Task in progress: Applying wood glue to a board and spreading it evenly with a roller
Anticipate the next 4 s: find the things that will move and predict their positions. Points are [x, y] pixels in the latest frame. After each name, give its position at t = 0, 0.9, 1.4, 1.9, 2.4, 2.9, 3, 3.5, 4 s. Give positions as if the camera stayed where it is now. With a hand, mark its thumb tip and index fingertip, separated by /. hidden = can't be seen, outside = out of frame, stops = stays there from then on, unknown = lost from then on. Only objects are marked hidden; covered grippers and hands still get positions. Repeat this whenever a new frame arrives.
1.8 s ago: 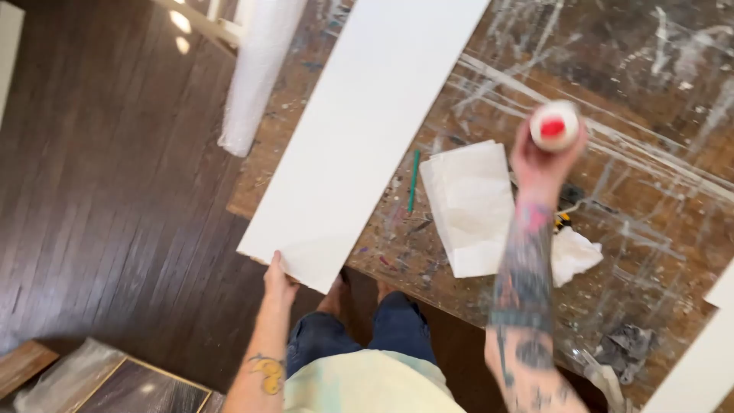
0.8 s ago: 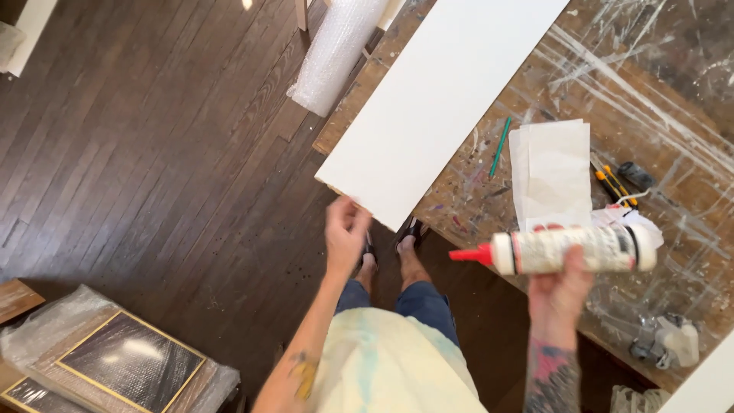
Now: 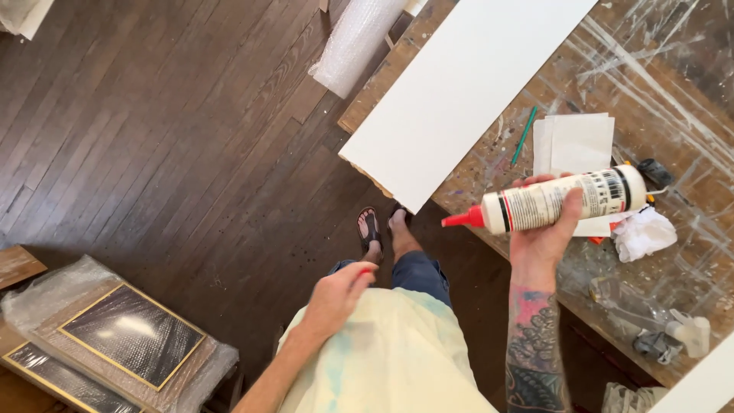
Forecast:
white glue bottle with red nozzle: [556, 201] [410, 156] [495, 166] [491, 134] [488, 121] [423, 123] [419, 122] [410, 119] [429, 90]
left hand: [369, 275]/[374, 269] [338, 245]/[348, 241] [356, 198]/[358, 204] [363, 166]/[359, 174] [365, 174]/[365, 178] stops
right hand: [581, 191]/[567, 175] [399, 150]/[421, 136] [520, 157]/[499, 155] [503, 121]/[491, 121] [481, 108]/[493, 109] [392, 127]/[432, 107] [390, 128]/[429, 106] [382, 128]/[417, 105] [397, 95]/[437, 73]

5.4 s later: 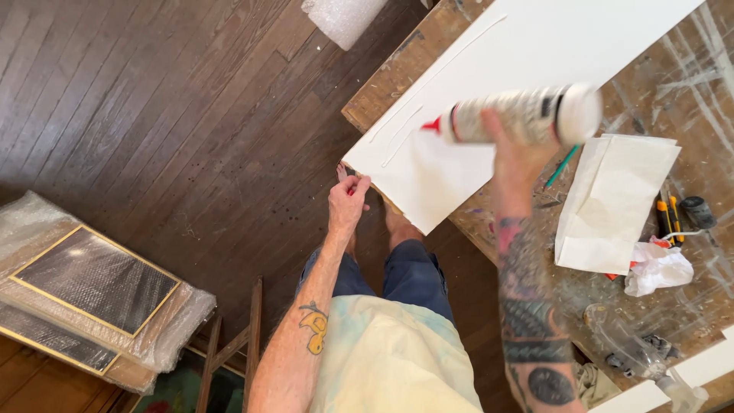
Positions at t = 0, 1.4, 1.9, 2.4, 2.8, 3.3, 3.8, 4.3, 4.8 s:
white glue bottle with red nozzle: [516, 117] [629, 79] [568, 144] [560, 166] [582, 157] [588, 175] [648, 137] [647, 80] [640, 125]
left hand: [368, 179]/[368, 186] [306, 257]/[322, 258] [309, 260]/[324, 258] [312, 261]/[322, 252] [311, 257]/[323, 254] [321, 263]/[325, 253] [325, 260]/[327, 254] [331, 260]/[334, 254] [323, 269]/[323, 261]
right hand: [474, 108]/[544, 101] [596, 58]/[666, 59] [544, 130]/[592, 129] [529, 153]/[585, 154] [547, 138]/[603, 137] [561, 162]/[606, 160] [623, 117]/[677, 119] [611, 63]/[697, 92] [601, 113]/[679, 126]

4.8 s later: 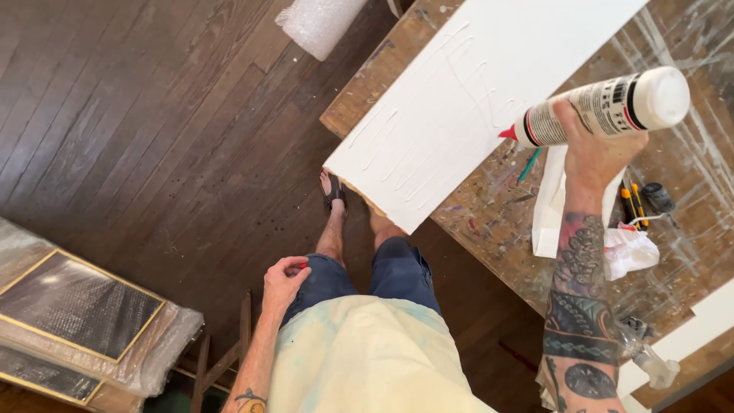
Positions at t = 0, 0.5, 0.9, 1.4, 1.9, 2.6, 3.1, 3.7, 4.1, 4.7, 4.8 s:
white glue bottle with red nozzle: [596, 110] [592, 102] [535, 137] [543, 106] [496, 152] [565, 128] [574, 138] [567, 115] [557, 90] [538, 103] [552, 113]
small red glue cap: [296, 267] [284, 278] [275, 286] [258, 304] [262, 304] [261, 300] [271, 291] [281, 281] [291, 279] stops
left hand: [308, 270]/[308, 263] [291, 282]/[290, 272] [283, 288]/[282, 279] [263, 304]/[262, 293] [270, 308]/[266, 294] [268, 302]/[267, 295] [276, 290]/[276, 282] [283, 282]/[284, 273] [294, 285]/[294, 277] stops
right hand: [560, 102]/[631, 109] [549, 101]/[621, 95] [487, 140]/[553, 120] [497, 109]/[564, 88] [434, 156]/[488, 127] [526, 120]/[563, 108] [552, 129]/[579, 123] [562, 103]/[586, 100] [544, 78]/[587, 72] [504, 101]/[549, 85] [518, 112]/[569, 90]

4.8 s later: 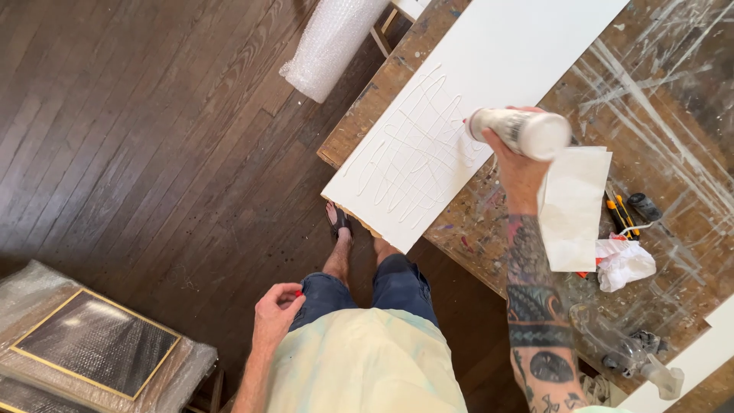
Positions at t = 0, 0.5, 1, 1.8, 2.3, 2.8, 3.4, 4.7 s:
white glue bottle with red nozzle: [516, 131] [535, 264] [538, 346] [698, 267] [664, 98] [650, 108] stops
small red glue cap: [298, 294] [395, 284] outside outside [690, 88] outside stops
clear plastic spray bottle: [631, 356] [631, 356] [631, 356] [631, 356] [616, 348] [564, 280] [514, 244] [495, 310]
left hand: [301, 298]/[303, 291] [402, 280]/[397, 261] [472, 392]/[470, 373] [675, 271]/[701, 219] [648, 111]/[679, 70] [682, 95]/[671, 64] [258, 356]/[255, 350] [303, 388]/[296, 373]
right hand: [484, 131]/[524, 110] [577, 263]/[540, 241] [585, 354]/[540, 317] [575, 372]/[590, 375] [598, 349]/[619, 338] [549, 266]/[554, 257] [501, 215]/[498, 213] [481, 284]/[478, 272]

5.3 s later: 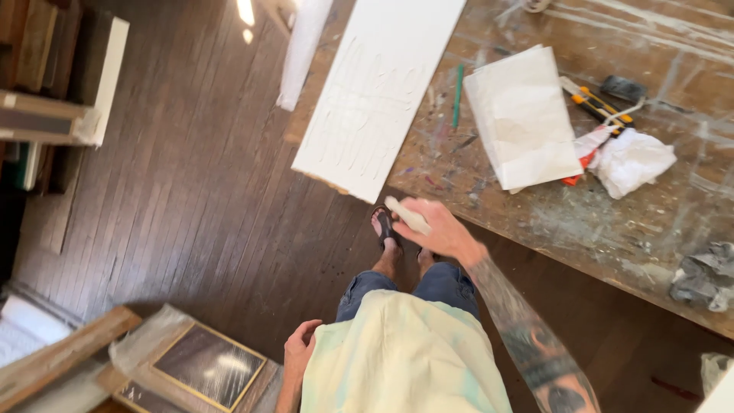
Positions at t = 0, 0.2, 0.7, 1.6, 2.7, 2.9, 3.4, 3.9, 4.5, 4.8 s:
clear plastic spray bottle: [417, 225] [516, 252] [696, 252] [681, 241] stops
small paint roller with orange handle: [604, 124] [604, 124] [592, 125] [649, 174] [260, 337] [262, 344] [342, 301] [338, 208] [349, 184] [368, 145]
left hand: [320, 333]/[323, 324] [360, 279]/[364, 278] [589, 142]/[577, 120] [656, 208]/[665, 208] [162, 294]/[162, 306] [194, 292]/[180, 302] [229, 257]/[228, 244] [325, 180]/[327, 193] [331, 190]/[330, 195] [331, 189]/[329, 194]
right hand: [398, 225]/[401, 222] [506, 255]/[511, 234] [714, 233]/[727, 232] [643, 227]/[626, 193] [292, 386]/[316, 369] [288, 393]/[305, 376] [323, 345]/[346, 317] [316, 231]/[343, 217] [330, 209]/[349, 191] [350, 171]/[369, 154]

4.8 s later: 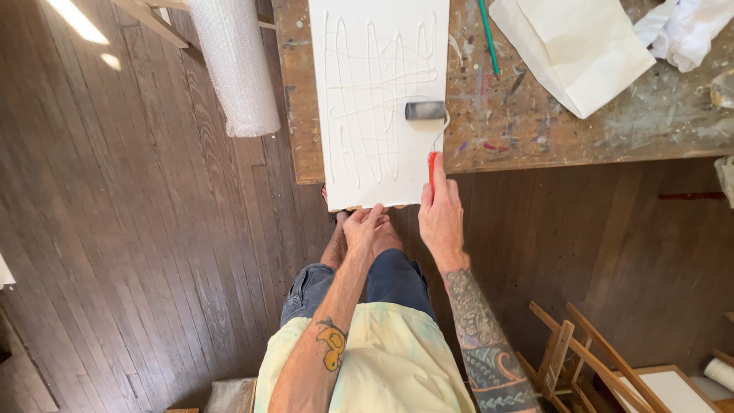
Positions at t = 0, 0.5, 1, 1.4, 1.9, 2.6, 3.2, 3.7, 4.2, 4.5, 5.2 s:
small paint roller with orange handle: [435, 146] [445, 52] [430, 138] [414, 202] [405, 60] [390, 209] [376, 87] [366, 198] [355, 64] [358, 178] [332, 100]
left hand: [383, 205]/[378, 209] [383, 206]/[380, 211] [381, 205]/[377, 210] [380, 205]/[378, 210] [381, 205]/[383, 210] [379, 208]/[367, 226] stops
right hand: [430, 185]/[441, 154] [440, 95]/[453, 61] [424, 177]/[435, 145] [406, 239]/[417, 207] [400, 106]/[415, 70] [380, 245]/[395, 210] [368, 137]/[383, 100] [361, 232]/[373, 205] [352, 101]/[361, 70] [355, 208]/[364, 184] [327, 142]/[340, 110]

